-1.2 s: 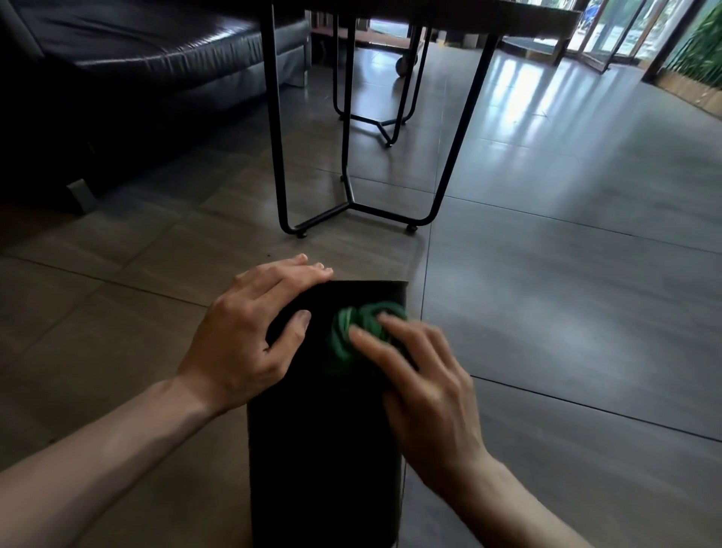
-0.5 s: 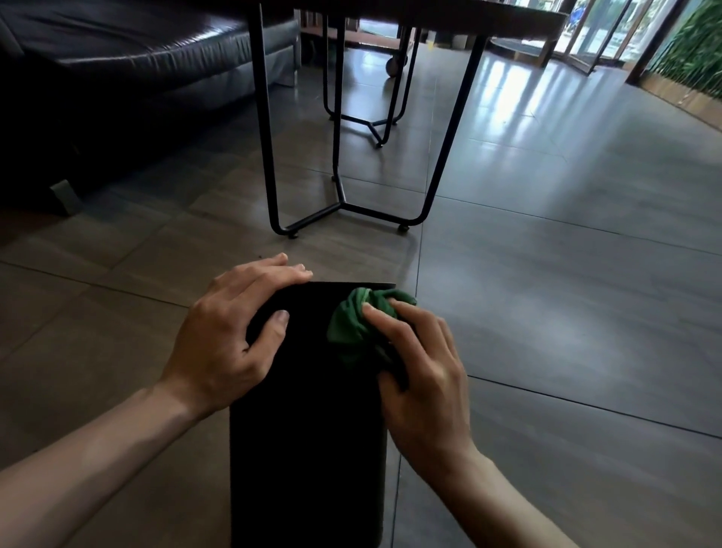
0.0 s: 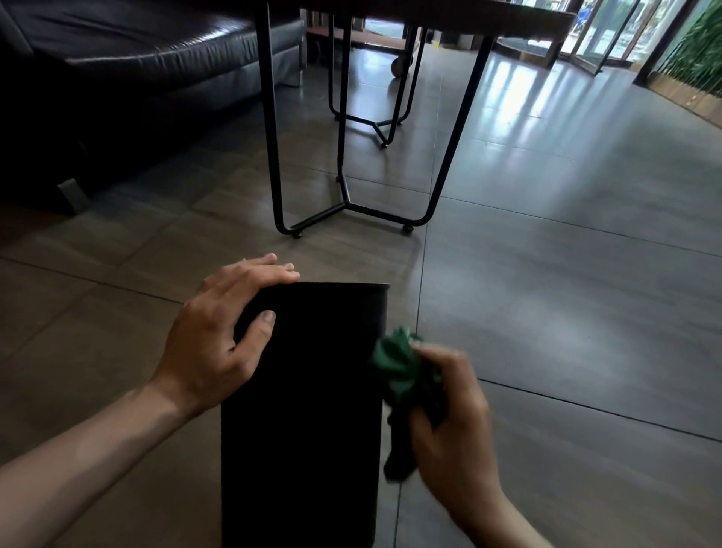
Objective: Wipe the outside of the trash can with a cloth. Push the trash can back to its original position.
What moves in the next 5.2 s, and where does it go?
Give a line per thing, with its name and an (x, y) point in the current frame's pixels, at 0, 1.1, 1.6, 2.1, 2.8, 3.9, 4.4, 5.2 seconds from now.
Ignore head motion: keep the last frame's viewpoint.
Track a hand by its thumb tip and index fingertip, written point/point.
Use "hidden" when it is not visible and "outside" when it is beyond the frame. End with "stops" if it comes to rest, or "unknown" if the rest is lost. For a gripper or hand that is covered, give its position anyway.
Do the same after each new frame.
black trash can: (302, 418) (277, 412) (246, 401) (325, 331) (345, 302) (353, 294) stops
green cloth: (404, 384) (418, 337) (380, 341) (427, 291) (422, 273) (439, 257) (473, 263) (534, 167)
left hand: (269, 313)/(294, 280) (223, 319)/(226, 312) (151, 293)/(167, 233) (257, 249)/(243, 228) (319, 263)/(282, 214) (352, 260)/(326, 212) (450, 264)/(481, 233) (501, 188)/(519, 142)
right hand: (416, 401)/(410, 350) (415, 322)/(408, 301) (373, 352)/(371, 308) (424, 298)/(423, 253) (420, 277)/(418, 229) (436, 266)/(427, 223) (479, 274)/(495, 220) (546, 209)/(535, 130)

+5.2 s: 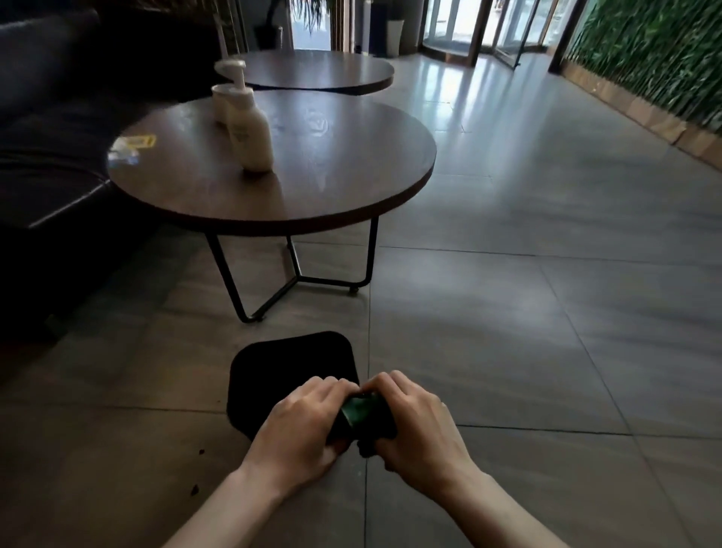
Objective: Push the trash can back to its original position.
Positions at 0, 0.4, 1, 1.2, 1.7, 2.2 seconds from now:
green cloth: (362, 417) (295, 223) outside outside (359, 59) (347, 127)
left hand: (344, 439)/(357, 396) (228, 282)/(279, 187) outside outside (359, 70)/(359, 51) (338, 143)/(345, 124)
right hand: (368, 442)/(361, 393) (319, 257)/(300, 174) outside outside (362, 59)/(359, 51) (364, 131)/(352, 120)

